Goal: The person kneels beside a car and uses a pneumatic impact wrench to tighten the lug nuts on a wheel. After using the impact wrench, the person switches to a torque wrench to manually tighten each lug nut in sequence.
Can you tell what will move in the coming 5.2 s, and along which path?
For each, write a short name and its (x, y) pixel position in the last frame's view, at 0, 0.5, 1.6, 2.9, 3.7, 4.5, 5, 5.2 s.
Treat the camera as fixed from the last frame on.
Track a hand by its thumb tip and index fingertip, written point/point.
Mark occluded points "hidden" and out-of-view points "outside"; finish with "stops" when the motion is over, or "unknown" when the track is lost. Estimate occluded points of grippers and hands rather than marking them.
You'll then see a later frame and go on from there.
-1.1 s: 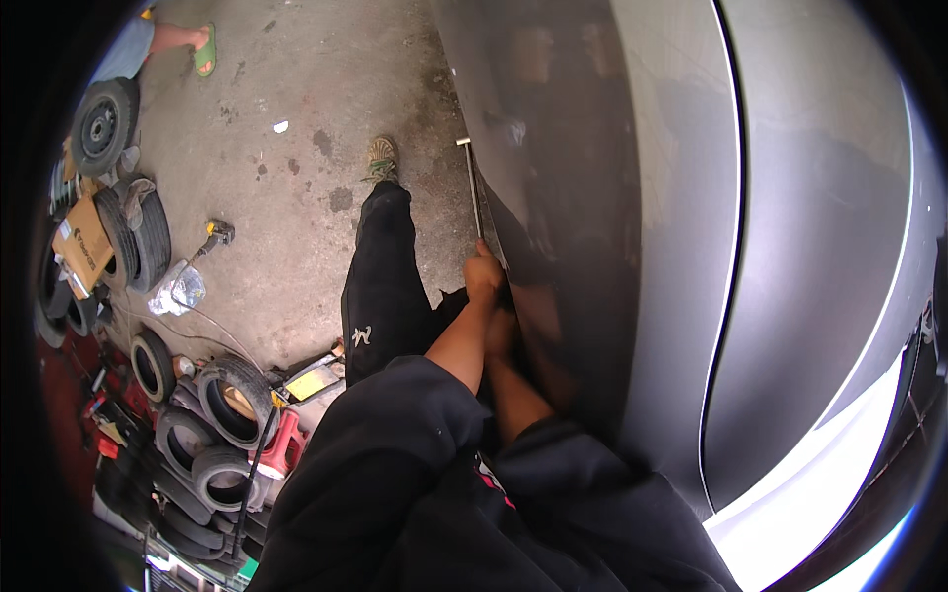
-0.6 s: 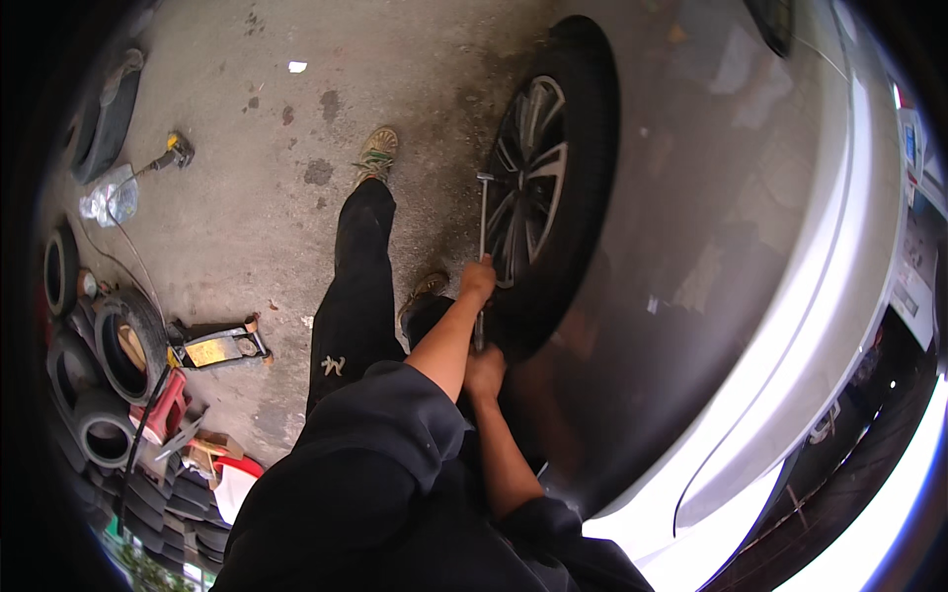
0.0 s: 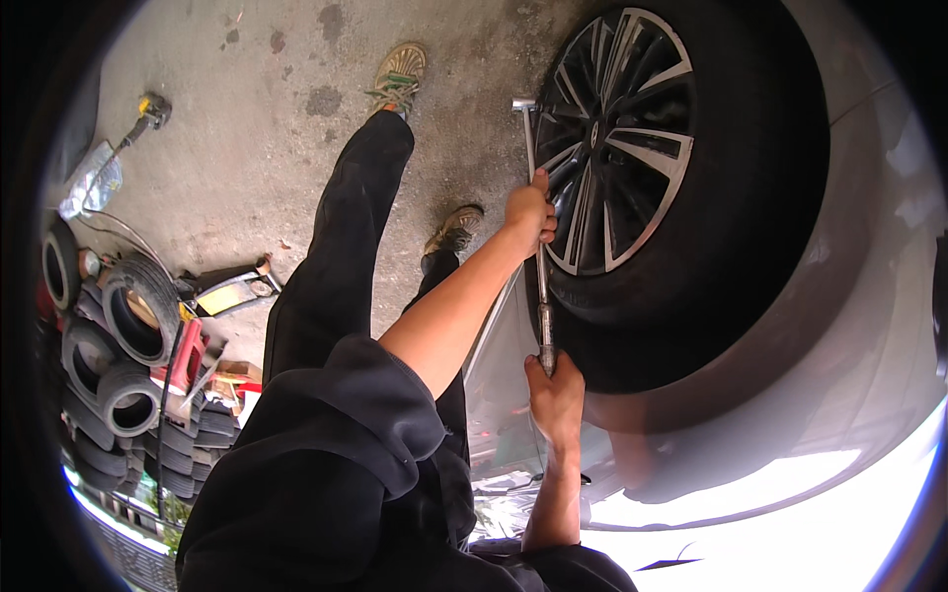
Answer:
long chrome torque wrench with socket: (539, 244) (543, 236) (528, 190) (530, 191) (562, 245) (534, 217) (539, 208) (533, 203)
left hand: (543, 167)/(547, 198) (561, 158)/(560, 193) (553, 170)/(536, 188) (564, 82)/(561, 89) (574, 89)/(574, 119) (591, 98)/(574, 124) (593, 99)/(579, 124) (584, 91)/(575, 115)
right hand: (535, 359)/(544, 370) (523, 338)/(524, 351) (494, 267)/(492, 277) (495, 281)/(501, 280) (533, 400)/(545, 389) (490, 347)/(500, 340) (493, 297)/(488, 308) (497, 291)/(497, 292)

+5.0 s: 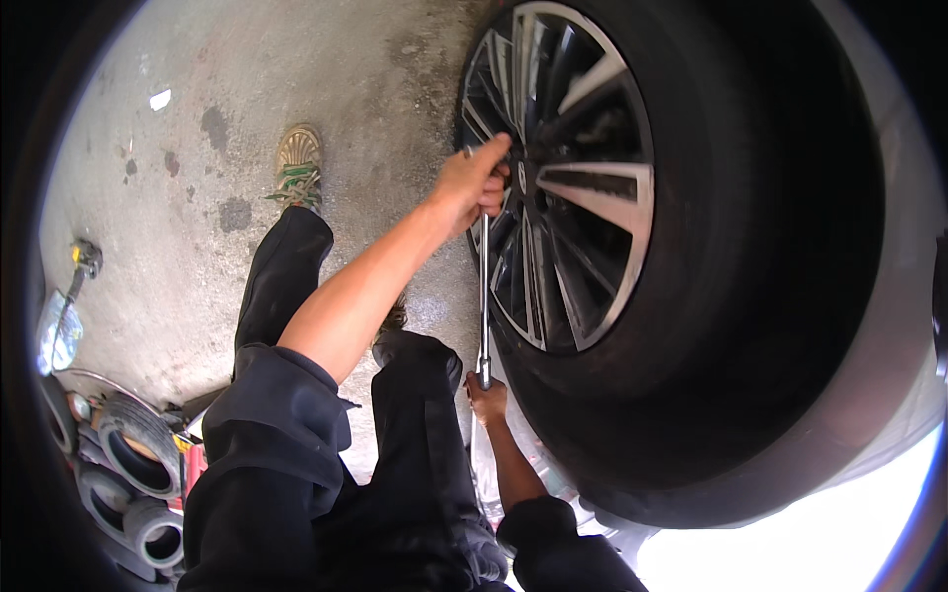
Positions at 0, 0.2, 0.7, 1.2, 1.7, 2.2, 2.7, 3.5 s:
long chrome torque wrench with socket: (484, 274) (475, 270) (472, 263) (474, 314) (516, 375) (494, 339) (487, 336) (479, 320)
left hand: (505, 134)/(499, 169) (493, 127)/(491, 159) (495, 110)/(487, 141) (472, 144)/(465, 175) (492, 181)/(488, 217) (502, 182)/(493, 222) (488, 173)/(486, 209) (475, 209)/(483, 231)
right hand: (466, 373)/(466, 385) (470, 366)/(471, 366) (465, 342)/(468, 346) (484, 428)/(484, 424) (536, 510)/(541, 502) (497, 457)/(505, 459) (486, 428)/(492, 438) (478, 408)/(484, 411)

